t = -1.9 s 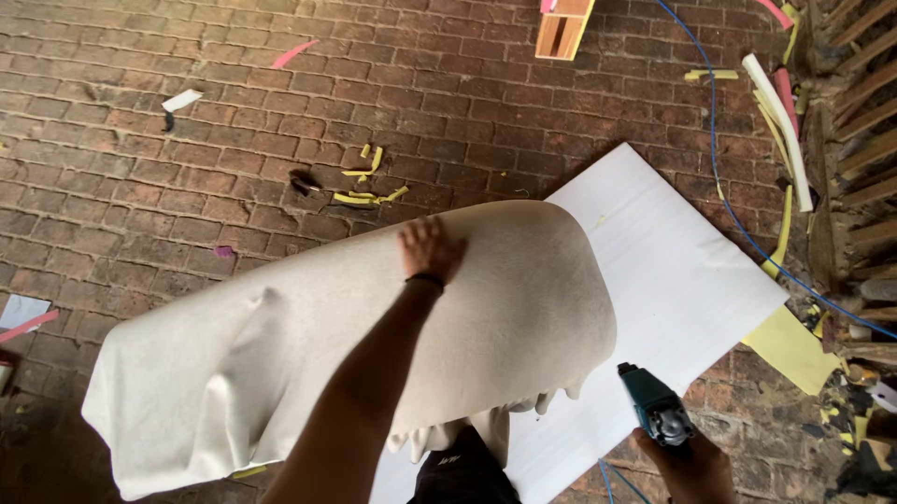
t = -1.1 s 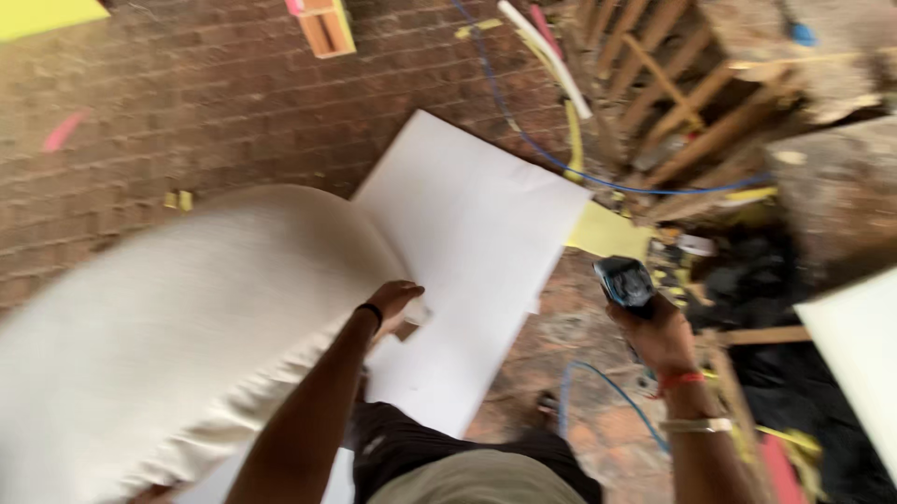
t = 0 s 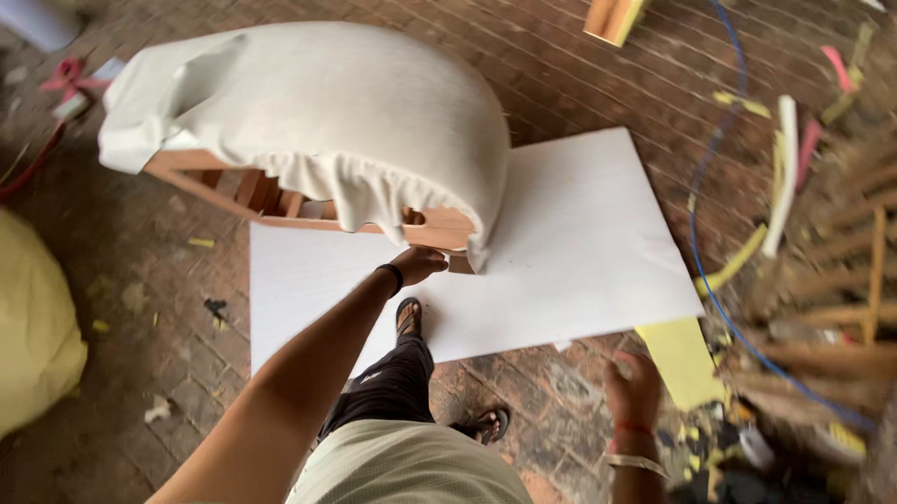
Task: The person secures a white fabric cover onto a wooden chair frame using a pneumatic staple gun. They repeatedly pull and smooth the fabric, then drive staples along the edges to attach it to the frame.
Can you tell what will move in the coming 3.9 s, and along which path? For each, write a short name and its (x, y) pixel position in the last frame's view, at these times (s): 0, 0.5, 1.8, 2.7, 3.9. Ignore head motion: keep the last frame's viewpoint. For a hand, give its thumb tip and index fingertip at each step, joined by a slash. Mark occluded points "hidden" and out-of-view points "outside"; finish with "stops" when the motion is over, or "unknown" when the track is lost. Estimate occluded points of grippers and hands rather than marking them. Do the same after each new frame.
left hand: (451, 264)/(449, 259) (294, 149)/(309, 169) (383, 181)/(403, 179) (267, 243)/(266, 245) (166, 290)/(179, 283)
right hand: (607, 359)/(618, 350) (407, 148)/(408, 133) (435, 146)/(401, 124) (337, 170)/(325, 134) (237, 325)/(259, 317)

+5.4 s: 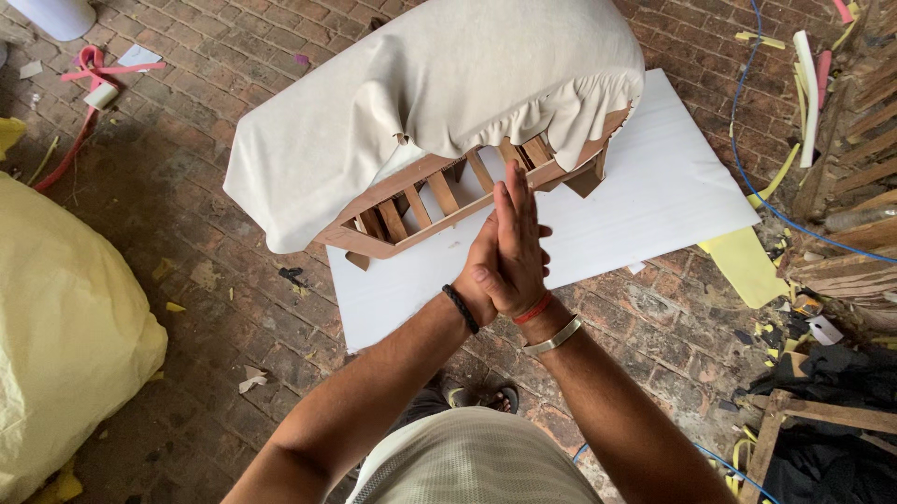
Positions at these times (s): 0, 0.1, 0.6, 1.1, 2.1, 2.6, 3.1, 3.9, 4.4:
left hand: (493, 213)/(524, 200) (492, 207)/(520, 194) (479, 202)/(509, 230) (516, 235)/(518, 232) (444, 190)/(500, 193) (458, 217)/(513, 206) (593, 303)/(615, 245) outside (803, 351)/(791, 339)
right hand: (478, 267)/(507, 176) (470, 271)/(503, 177) (584, 216)/(535, 151) (599, 210)/(534, 132) (410, 241)/(425, 175) (538, 213)/(529, 200) (619, 272)/(575, 244) outside outside

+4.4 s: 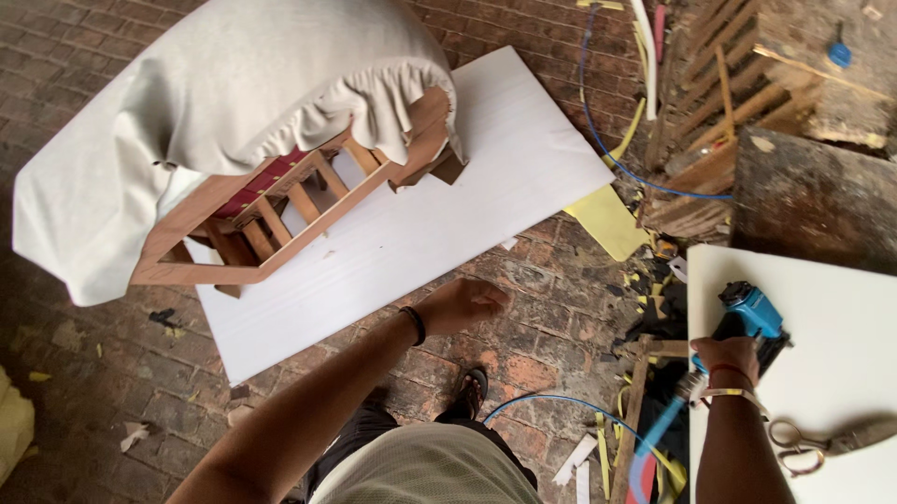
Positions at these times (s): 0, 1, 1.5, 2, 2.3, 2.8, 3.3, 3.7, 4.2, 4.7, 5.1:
blue pneumatic staple gun: (743, 329) (261, 191) (203, 3) (195, 7) (211, 27) stops
white fabric cover: (224, 105) (224, 105) (224, 105) (224, 105) (224, 105) (224, 105) (224, 105) (202, 105) (182, 108) (184, 113) (178, 114)
left hand: (499, 311)/(504, 300) (170, 266)/(187, 261) (144, 207)/(158, 209) (126, 191)/(141, 194) (141, 258)/(151, 259) (141, 398)/(143, 405) (157, 274)/(159, 257) (174, 167)/(155, 134) (136, 167)/(137, 165) (155, 158)/(152, 143) (157, 188)/(152, 179)
right hand: (682, 334)/(757, 340) (292, 225)/(284, 192) (231, 33)/(210, 5) (225, 49)/(205, 7) (228, 218)/(254, 216) (232, 371)/(253, 380) (198, 229)/(202, 215) (165, 156)/(169, 124) (183, 141)/(169, 125) (189, 157)/(178, 143) (194, 154)/(191, 162)

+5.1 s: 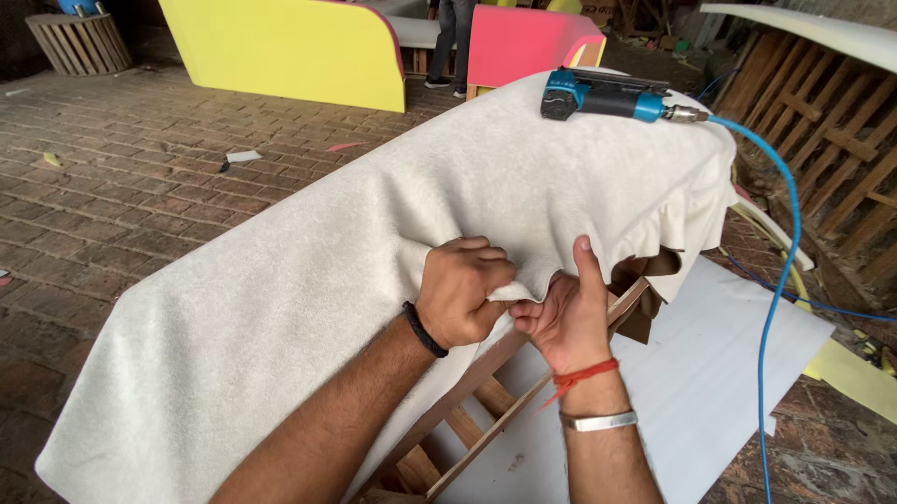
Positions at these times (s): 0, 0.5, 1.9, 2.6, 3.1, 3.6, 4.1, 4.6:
white fabric cover: (406, 238) (412, 231) (402, 241) (404, 219) (400, 219) (401, 237) (395, 236) (394, 233)
left hand: (511, 306)/(498, 290) (520, 349)/(505, 340) (472, 284)/(471, 229) (446, 262)/(455, 242) (439, 292)/(444, 279) (478, 366)/(479, 359) (489, 373)/(490, 371) (471, 338)/(483, 331)
right hand: (580, 246)/(529, 271) (556, 311)/(546, 328) (541, 251)/(538, 269) (505, 242)/(491, 216) (475, 266)/(462, 249) (510, 344)/(501, 329) (531, 345)/(520, 343) (509, 320)/(502, 313)

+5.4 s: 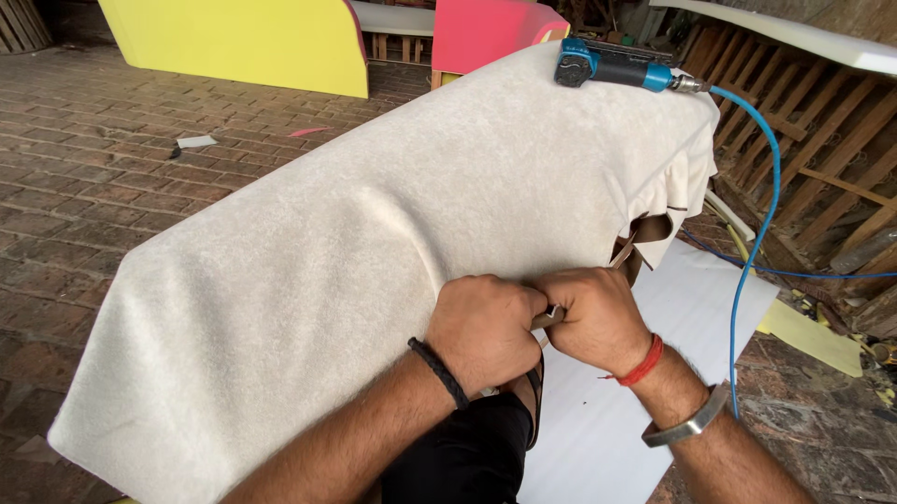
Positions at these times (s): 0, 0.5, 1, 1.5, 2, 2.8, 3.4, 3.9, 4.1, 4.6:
blue pneumatic staple gun: (617, 66) (617, 66) (617, 66) (617, 66) (619, 64) (568, 335) (556, 348) (602, 399) (605, 414) (618, 413)
white fabric cover: (392, 231) (416, 246) (425, 230) (435, 207) (444, 196) (438, 214) (453, 215) (468, 200) (469, 197) (487, 195)
left hand: (523, 331)/(532, 324) (519, 392)/(503, 380) (533, 262)/(530, 206) (515, 293)/(514, 222) (496, 294)/(498, 213) (491, 306)/(497, 219) (481, 325)/(498, 222) (519, 303)/(486, 210) (532, 292)/(479, 197) (555, 299)/(526, 192)
right hand: (547, 311)/(533, 304) (525, 356)/(529, 349) (541, 363)/(542, 358) (505, 338)/(509, 331) (577, 102)/(608, 46) (524, 373)/(532, 373) (524, 377)/(525, 362) (564, 400)/(568, 385) (560, 392)/(563, 384) (549, 200)/(549, 231)

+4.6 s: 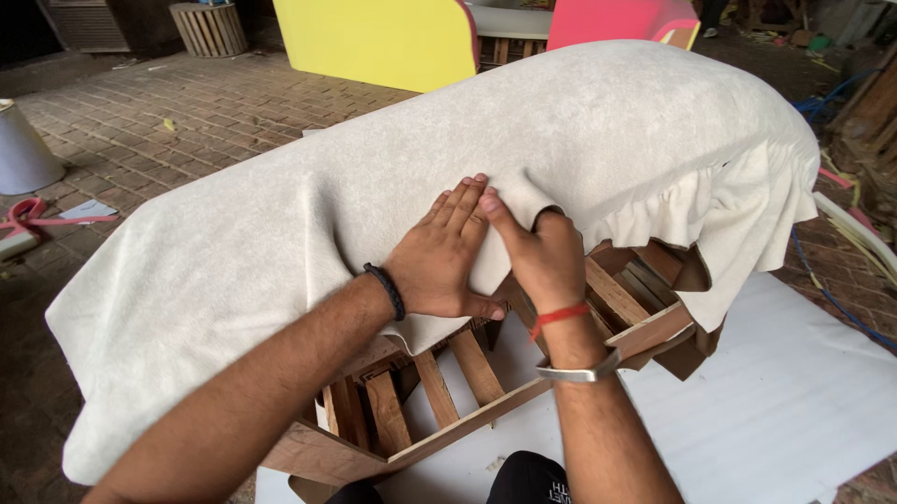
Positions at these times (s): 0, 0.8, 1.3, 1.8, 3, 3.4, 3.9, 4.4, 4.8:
blue pneumatic staple gun: (583, 473) (586, 476) hidden hidden hidden (565, 466) (611, 304) (590, 303) (608, 303)
white fabric cover: (435, 189) (426, 197) (430, 202) (434, 213) (455, 186) (449, 189) (452, 190) stops
left hand: (502, 315)/(485, 191) (519, 233)/(510, 160) (546, 219)/(555, 160) (553, 153)/(552, 112) (530, 260)/(560, 177) (535, 256)/(565, 171) (540, 266)/(580, 191) (541, 278)/(584, 192) (537, 287)/(584, 192)
right hand: (502, 202)/(512, 238) (511, 267)/(484, 287) (584, 238)/(550, 237) (534, 287)/(531, 282) (527, 390)/(528, 405) (544, 444)/(552, 454) (584, 331)/(594, 326) (571, 331)/(581, 319) (583, 324)/(599, 314)

